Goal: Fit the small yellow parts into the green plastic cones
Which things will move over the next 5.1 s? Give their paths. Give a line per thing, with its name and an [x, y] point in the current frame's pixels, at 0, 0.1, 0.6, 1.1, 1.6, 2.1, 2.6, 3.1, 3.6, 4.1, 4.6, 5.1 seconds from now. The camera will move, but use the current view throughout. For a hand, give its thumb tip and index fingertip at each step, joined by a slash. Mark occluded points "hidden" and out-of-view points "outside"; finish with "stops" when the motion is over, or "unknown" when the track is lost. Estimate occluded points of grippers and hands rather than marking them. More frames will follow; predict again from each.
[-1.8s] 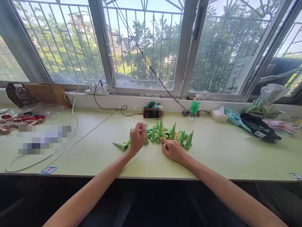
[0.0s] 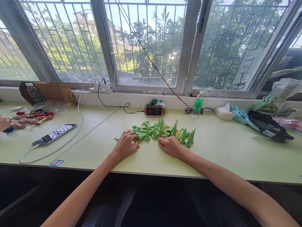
green plastic cone: [147, 135] [147, 135] [147, 135] [147, 135] [147, 135] [147, 135] [147, 135] [148, 133] [147, 135] [149, 137] [154, 141] [154, 141]
left hand: [137, 141]/[138, 143] [137, 141]/[137, 143] [139, 141]/[137, 142] [140, 140]/[137, 142] [144, 144]/[143, 147] [153, 140]/[152, 142] [155, 143]/[157, 143] [147, 133]/[145, 133] [148, 133]/[147, 133] [151, 135]/[146, 138] [155, 139]/[151, 142] [156, 139]/[151, 143]

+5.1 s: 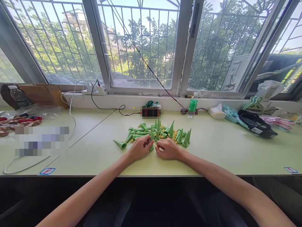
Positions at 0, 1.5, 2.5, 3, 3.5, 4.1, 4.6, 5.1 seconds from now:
green plastic cone: [151, 143] [152, 139] [146, 137] [146, 137] [149, 140] stops
left hand: [153, 141]/[148, 145] [152, 142]/[148, 145] [147, 135]/[143, 140] [148, 135]/[144, 140] [151, 138]/[146, 143] [152, 140]/[147, 144] [152, 142]/[147, 145] [153, 145]/[150, 146]
right hand: [158, 148]/[161, 150] [156, 145]/[159, 149] [155, 143]/[154, 140] [156, 142]/[154, 137] [155, 143]/[154, 139] [156, 143]/[156, 143] stops

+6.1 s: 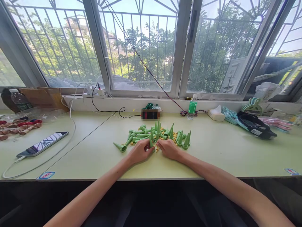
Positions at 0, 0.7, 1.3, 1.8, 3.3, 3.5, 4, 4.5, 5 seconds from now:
left hand: [153, 147]/[150, 149] [152, 142]/[147, 147] [152, 146]/[149, 149] [152, 147]/[149, 149] [151, 144]/[147, 147] [152, 144]/[147, 147] [152, 145]/[148, 148] [153, 145]/[150, 148] [153, 144]/[155, 143]
right hand: [157, 144]/[159, 147] [156, 146]/[154, 143] [156, 145]/[159, 148] [156, 144]/[160, 149] [156, 144]/[155, 140] [156, 144]/[155, 140] [156, 145]/[155, 140] [156, 145]/[159, 148] [157, 144]/[160, 147]

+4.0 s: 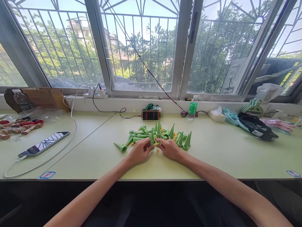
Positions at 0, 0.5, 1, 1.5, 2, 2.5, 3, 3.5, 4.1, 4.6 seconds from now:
left hand: [153, 146]/[148, 149] [153, 145]/[150, 149] [153, 145]/[155, 144] [153, 144]/[152, 147] [152, 144]/[151, 147] [154, 147]/[152, 149] [153, 144]/[154, 144] [154, 147]/[155, 147] [153, 145]/[148, 149] [154, 146]/[149, 150]
right hand: [156, 145]/[155, 141] [157, 146]/[160, 149] [157, 145]/[160, 148] [157, 145]/[160, 149] [155, 149]/[158, 147] [156, 146]/[160, 150] [157, 144]/[160, 148] [157, 144]/[162, 150] [156, 146]/[155, 141] [156, 146]/[155, 144]

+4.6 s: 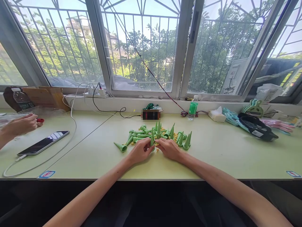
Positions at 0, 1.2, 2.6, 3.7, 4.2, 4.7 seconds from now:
left hand: [154, 146]/[149, 149] [153, 142]/[153, 142] [156, 147]/[154, 150] [154, 145]/[149, 149] stops
right hand: [156, 146]/[155, 143] [157, 145]/[155, 141] [157, 146]/[161, 150] [157, 146]/[154, 141] [157, 146]/[155, 145] [157, 146]/[156, 147]

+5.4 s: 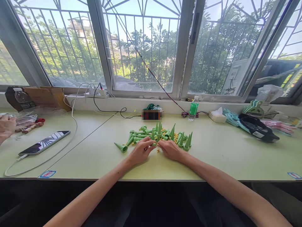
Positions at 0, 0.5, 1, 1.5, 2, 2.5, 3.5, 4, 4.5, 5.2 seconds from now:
left hand: [155, 146]/[157, 145] [153, 143]/[150, 146] [154, 140]/[150, 147] [155, 142]/[149, 148] [156, 146]/[151, 148] [157, 149]/[155, 151] [155, 145]/[152, 147] [156, 146]/[153, 148] [156, 147]/[149, 150] [155, 149]/[152, 151]
right hand: [159, 146]/[160, 149] [157, 146]/[156, 143] [158, 146]/[154, 142] [158, 146]/[155, 143] [158, 145]/[157, 146] [158, 145]/[162, 150] [157, 145]/[156, 141] [157, 146]/[156, 144] [158, 146]/[156, 144] [158, 146]/[158, 147]

